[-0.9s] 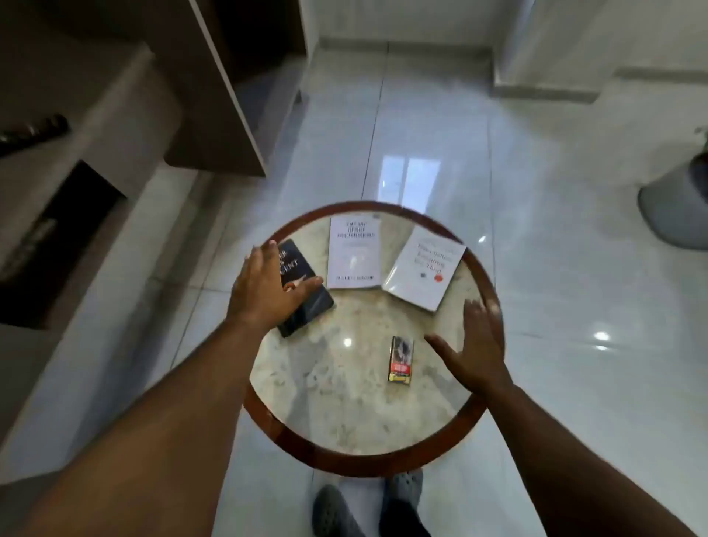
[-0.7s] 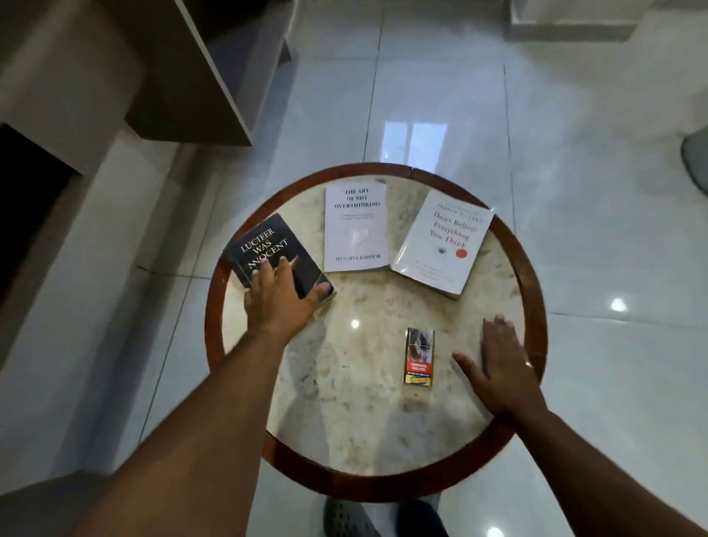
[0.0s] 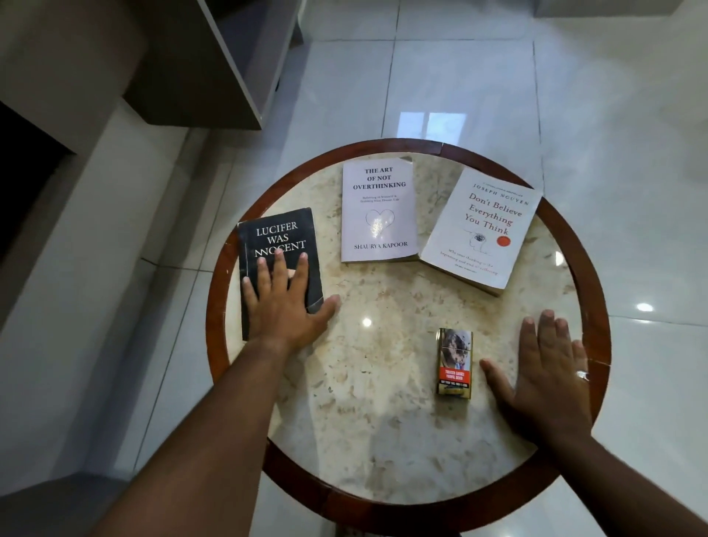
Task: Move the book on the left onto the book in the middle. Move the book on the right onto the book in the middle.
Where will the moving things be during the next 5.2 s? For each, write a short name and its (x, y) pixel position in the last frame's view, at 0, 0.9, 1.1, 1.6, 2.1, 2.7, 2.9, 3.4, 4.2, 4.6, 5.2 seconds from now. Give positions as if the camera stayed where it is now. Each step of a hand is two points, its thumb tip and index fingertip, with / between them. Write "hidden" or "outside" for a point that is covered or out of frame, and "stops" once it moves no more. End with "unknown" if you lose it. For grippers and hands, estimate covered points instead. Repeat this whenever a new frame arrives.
black book "Lucifer Was Innocent": (280, 272) (282, 274) (282, 274) (282, 274) (274, 277) (317, 273) (317, 272) (318, 274) hidden hidden hidden
pale lavender book "The Art of Not Overthinking": (378, 209) (386, 205) (338, 222) (284, 277) (277, 286) (326, 286) (331, 284) (375, 305) (375, 305) hidden hidden
white book "Don't Believe Everything You Think": (482, 228) (482, 228) (482, 228) (482, 228) (482, 228) (482, 228) (482, 228) (483, 230) (331, 233) (313, 270) (315, 273)
left hand: (334, 292)/(301, 250) (407, 229)/(358, 185) (358, 225)/(292, 193) (323, 274)/(247, 259) (323, 284)/(269, 250) (362, 288)/(311, 253) (363, 287)/(310, 252) (516, 276)/(461, 211) (369, 248)/(281, 214) (346, 283)/(272, 272) (310, 252)/(286, 268)
right hand: (489, 362)/(531, 318) (488, 361)/(528, 320) (491, 362)/(532, 319) (489, 362)/(533, 318) (488, 362)/(530, 318) (490, 362)/(533, 317) (489, 361)/(531, 318) (490, 360)/(529, 318) (489, 360)/(532, 316) (489, 360)/(531, 317) (390, 245)/(405, 249)

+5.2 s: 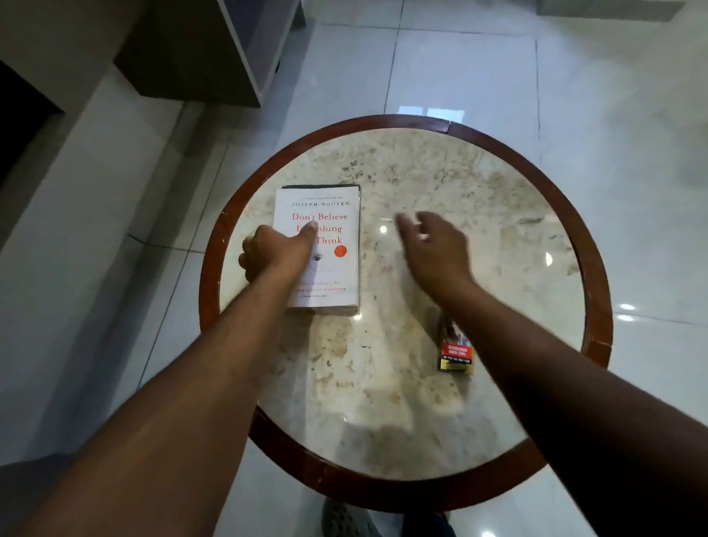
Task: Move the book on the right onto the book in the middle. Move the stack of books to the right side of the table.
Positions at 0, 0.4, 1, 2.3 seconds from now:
black book "Lucifer Was Innocent": hidden (334, 247) (378, 154) (517, 227)
white book "Don't Believe Everything You Think": (316, 246) (337, 254) (375, 227) (521, 231)
left hand: (313, 222)/(286, 239) (327, 207)/(309, 241) (349, 198)/(327, 192) (515, 366)/(453, 271)
right hand: (398, 215)/(411, 223) (355, 201)/(373, 230) (422, 202)/(415, 199) (597, 271)/(571, 274)

